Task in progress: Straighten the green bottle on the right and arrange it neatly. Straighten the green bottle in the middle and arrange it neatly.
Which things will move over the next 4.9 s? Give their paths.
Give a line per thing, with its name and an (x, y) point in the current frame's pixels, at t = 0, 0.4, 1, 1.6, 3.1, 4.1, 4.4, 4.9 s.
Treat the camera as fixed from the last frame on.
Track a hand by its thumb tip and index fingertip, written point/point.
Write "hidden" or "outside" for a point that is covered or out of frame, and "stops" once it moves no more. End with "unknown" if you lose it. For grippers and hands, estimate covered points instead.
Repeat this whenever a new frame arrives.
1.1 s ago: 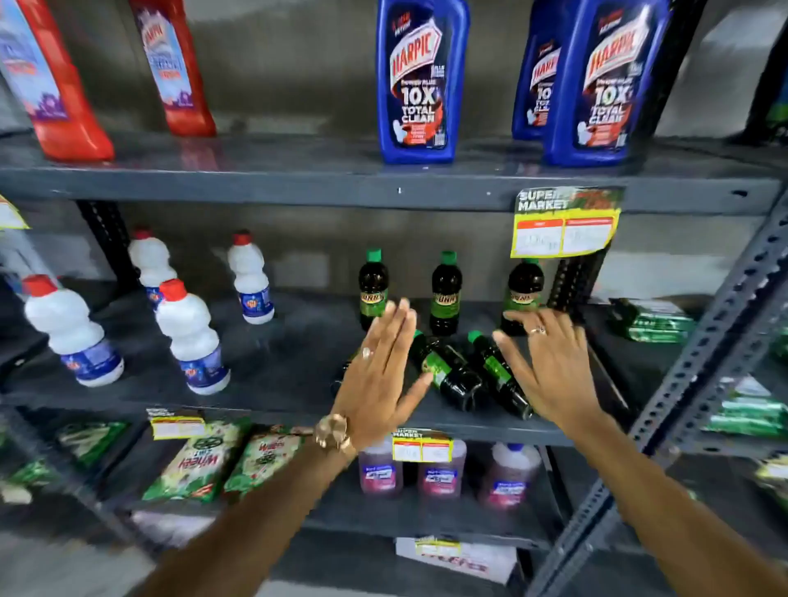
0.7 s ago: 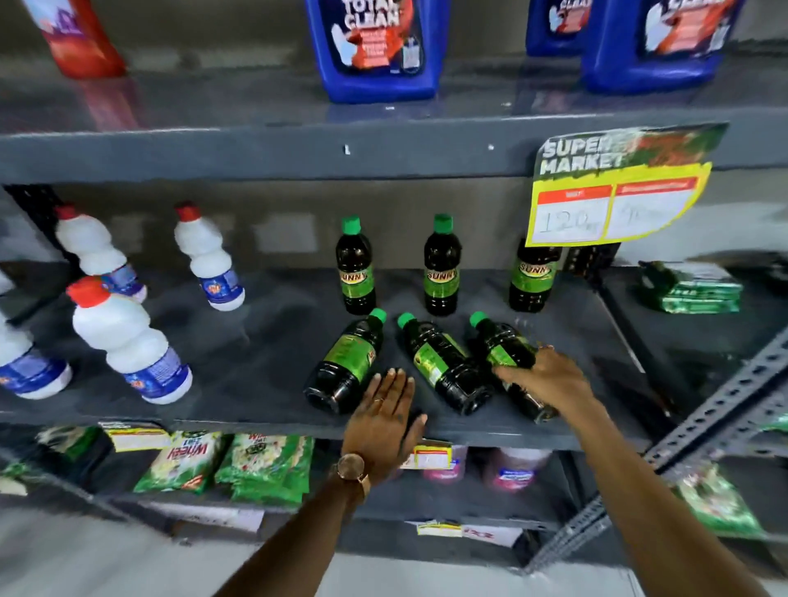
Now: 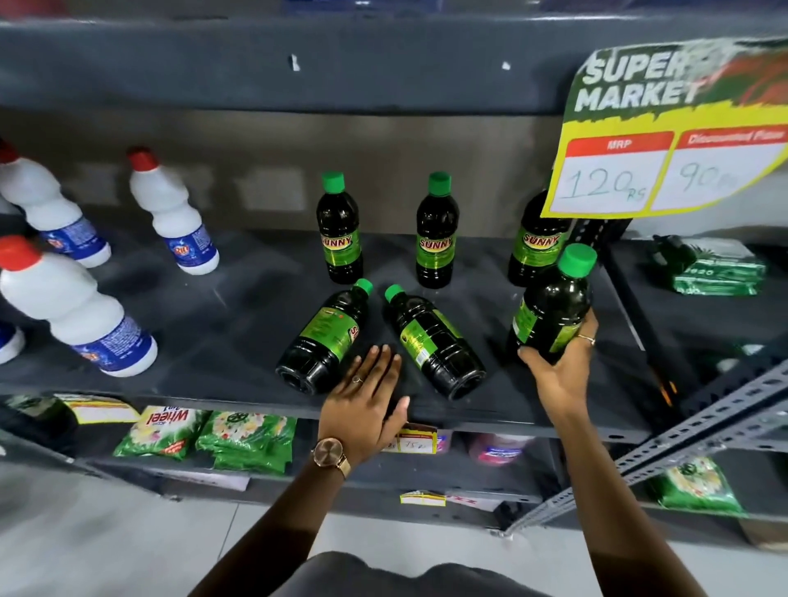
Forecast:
dark Sunny bottle with green cap and label: (550, 309) (550, 301) (555, 296) (586, 362) (593, 369) stops
dark Sunny bottle with green cap and label: (432, 342) (432, 342) (432, 342) (432, 342) (415, 338) (444, 299) (447, 296) (440, 341)
left hand: (403, 392)/(392, 358) (402, 392)/(392, 356) (401, 394)/(390, 362) (402, 391)/(392, 361) (273, 344)/(275, 315) stops
right hand: (516, 345)/(567, 308) (512, 343)/(563, 307) (506, 328)/(572, 310) (533, 393)/(586, 378) (407, 357)/(430, 345) (399, 332)/(458, 307) (397, 330)/(467, 320) (402, 375)/(446, 364)

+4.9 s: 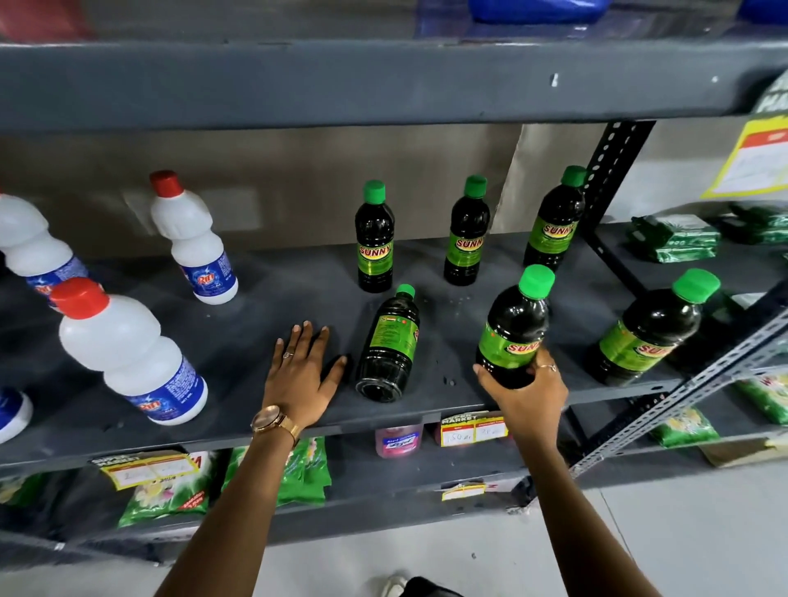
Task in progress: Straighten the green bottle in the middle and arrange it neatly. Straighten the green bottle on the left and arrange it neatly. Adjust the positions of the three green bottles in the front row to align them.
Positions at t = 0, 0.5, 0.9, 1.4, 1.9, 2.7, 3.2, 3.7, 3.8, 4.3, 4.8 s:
dark Sunny bottle with green cap and label: (648, 330) (648, 330) (648, 330) (648, 330) (648, 330) (648, 330) (648, 330) (648, 330) (648, 330) (634, 331) (624, 329)
dark Sunny bottle with green cap and label: (515, 329) (523, 343) (525, 340) (525, 340) (525, 340) (525, 340) (525, 340) (525, 340) (525, 340) (519, 344) (506, 342)
dark Sunny bottle with green cap and label: (389, 345) (389, 345) (389, 345) (388, 342) (395, 298) (388, 301) (397, 353) stops
left hand: (340, 360)/(322, 327) (341, 359)/(322, 327) (341, 359)/(323, 328) (341, 357)/(318, 328) (334, 353)/(303, 322) (336, 353)/(304, 324) (338, 367)/(328, 335) (322, 381)/(289, 355) (344, 403)/(301, 376) (551, 397)/(490, 352) (543, 400)/(486, 364)
right hand: (477, 367)/(511, 350) (481, 380)/(531, 360) (466, 406)/(515, 388) (362, 328)/(395, 345) (372, 341)/(410, 298) (365, 357)/(395, 323) (379, 421)/(408, 360) (401, 437)/(421, 372) (442, 445)/(454, 410) (598, 391)/(624, 347) (596, 393)/(615, 354)

